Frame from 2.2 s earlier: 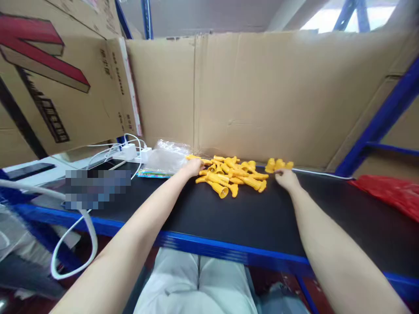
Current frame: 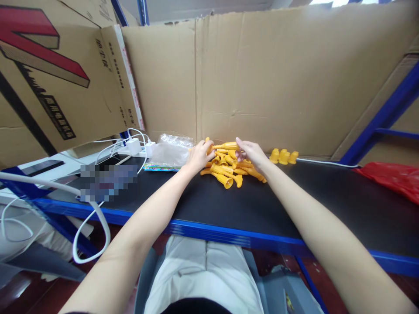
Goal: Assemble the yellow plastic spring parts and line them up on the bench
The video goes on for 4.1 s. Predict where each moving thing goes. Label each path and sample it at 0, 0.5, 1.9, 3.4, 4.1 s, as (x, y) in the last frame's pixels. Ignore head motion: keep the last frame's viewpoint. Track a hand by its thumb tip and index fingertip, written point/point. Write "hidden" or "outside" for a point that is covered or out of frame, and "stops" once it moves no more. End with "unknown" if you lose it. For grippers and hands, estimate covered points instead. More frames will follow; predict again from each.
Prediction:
left hand: (214, 151)/(214, 145) (212, 153)/(213, 147) (217, 157)/(218, 152) stops
right hand: (235, 139)/(237, 150) (233, 153)/(231, 145) (234, 150)/(231, 151) (235, 156)/(232, 151) (239, 152)/(234, 151)

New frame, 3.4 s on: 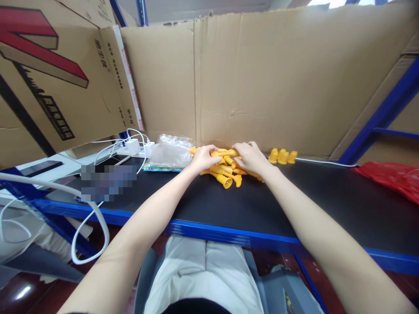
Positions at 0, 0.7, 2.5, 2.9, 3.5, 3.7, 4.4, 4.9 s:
yellow flared plastic base: (232, 153) (233, 151) (298, 161) (297, 159) (294, 158) stops
yellow plastic stem with spring: (217, 154) (218, 152) (212, 150) (213, 149) (197, 141) (195, 140) (199, 152) (200, 152)
left hand: (219, 158)/(218, 153) (218, 157)/(218, 153) (210, 154)/(208, 149) (210, 154)/(208, 149) (198, 150)/(202, 146) (198, 150)/(200, 144) (205, 163)/(210, 154) (207, 158)/(211, 160)
right hand: (235, 156)/(231, 151) (238, 152)/(233, 151) (294, 167)/(299, 165) (292, 168)/(291, 165) (288, 170)/(289, 166) (287, 170)/(288, 166) (285, 170)/(286, 166) (277, 159)/(276, 159)

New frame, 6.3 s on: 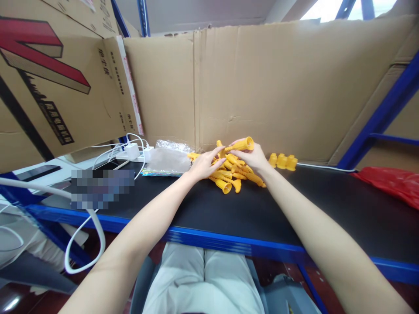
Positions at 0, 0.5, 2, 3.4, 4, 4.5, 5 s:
yellow flared plastic base: (244, 144) (235, 148) (232, 155) (280, 162) (280, 162) (280, 162) hidden
yellow plastic stem with spring: (227, 150) (220, 150) (219, 157) (206, 151) (194, 146) (199, 152) (199, 155)
left hand: (224, 160)/(225, 147) (213, 155)/(213, 148) (215, 163)/(216, 158) (201, 157)/(201, 153) (196, 157)/(199, 147) (202, 163)/(204, 158) (203, 163)/(203, 160)
right hand: (230, 151)/(233, 146) (229, 148)/(235, 153) (239, 155)/(234, 155) (275, 171)/(277, 167) (276, 175)/(277, 170) (276, 173)/(277, 167) (257, 165)/(263, 169)

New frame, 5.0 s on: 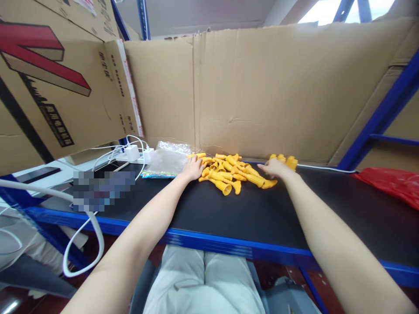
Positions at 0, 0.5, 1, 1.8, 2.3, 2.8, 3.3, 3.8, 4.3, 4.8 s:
yellow flared plastic base: hidden (255, 166) (258, 140) (230, 160) (230, 159) (231, 160) (231, 160) (231, 159) (230, 159) (235, 158)
yellow plastic stem with spring: hidden hidden (250, 158) (218, 159) stops
left hand: (203, 165)/(203, 161) (201, 165)/(205, 161) (205, 166)/(212, 158) (215, 163)/(217, 158) (215, 163)/(217, 158) (215, 164)/(216, 158) (215, 164)/(216, 158) (214, 163)/(215, 157) stops
right hand: (258, 167)/(263, 171) (257, 172)/(257, 170) (252, 146)/(256, 136) (230, 164)/(228, 161) (230, 162)/(229, 160) (233, 163)/(229, 160) (231, 164)/(230, 160) (230, 162)/(229, 159) (230, 162)/(228, 157) (236, 161)/(233, 157)

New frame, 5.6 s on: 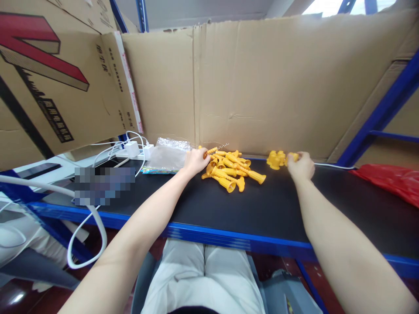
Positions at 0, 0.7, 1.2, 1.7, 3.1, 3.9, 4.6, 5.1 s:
yellow plastic stem with spring: (211, 152) (200, 144) (202, 150) (204, 155) hidden hidden hidden hidden
yellow flared plastic base: (259, 178) (259, 178) (259, 178) (259, 178) (231, 156) (235, 156) (233, 157) (235, 154)
yellow plastic stem with spring: (245, 171) (245, 171) (245, 171) (245, 171) (220, 155) stops
left hand: (208, 156)/(208, 156) (204, 157)/(205, 147) (201, 164)/(208, 154) (202, 159)/(206, 159) (219, 161)/(221, 153) (219, 161)/(219, 155) stops
right hand: (289, 156)/(295, 153) (278, 168)/(284, 165) (275, 168)/(281, 163) (264, 164)/(270, 156) (231, 159)/(231, 158) (234, 160)/(233, 155) (231, 160)/(231, 158) (235, 158)/(233, 153)

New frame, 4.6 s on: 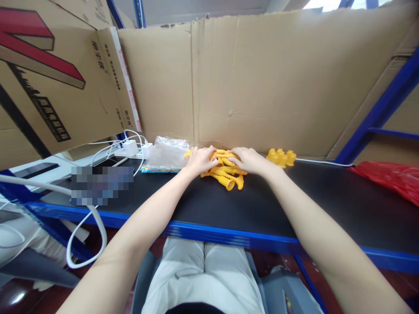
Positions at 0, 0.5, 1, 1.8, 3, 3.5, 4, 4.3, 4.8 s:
yellow flared plastic base: (232, 155) (234, 152) (233, 153) (241, 146) (292, 161) stops
yellow plastic stem with spring: (219, 155) (220, 153) (220, 153) (216, 152) (194, 142) (200, 142) (201, 148) hidden hidden
left hand: (215, 159)/(216, 153) (217, 159)/(216, 153) (216, 159)/(215, 153) (212, 158)/(210, 152) (195, 152)/(200, 147) (202, 154)/(205, 145) (203, 157)/(207, 151) (204, 159)/(206, 149) (208, 159)/(209, 151)
right hand: (230, 158)/(230, 156) (234, 156)/(232, 151) (235, 156)/(232, 152) (245, 147)/(240, 143) (285, 165)/(292, 166) (258, 159)/(264, 154) (220, 166)/(223, 165) (215, 176)/(213, 164) (219, 171)/(215, 161)

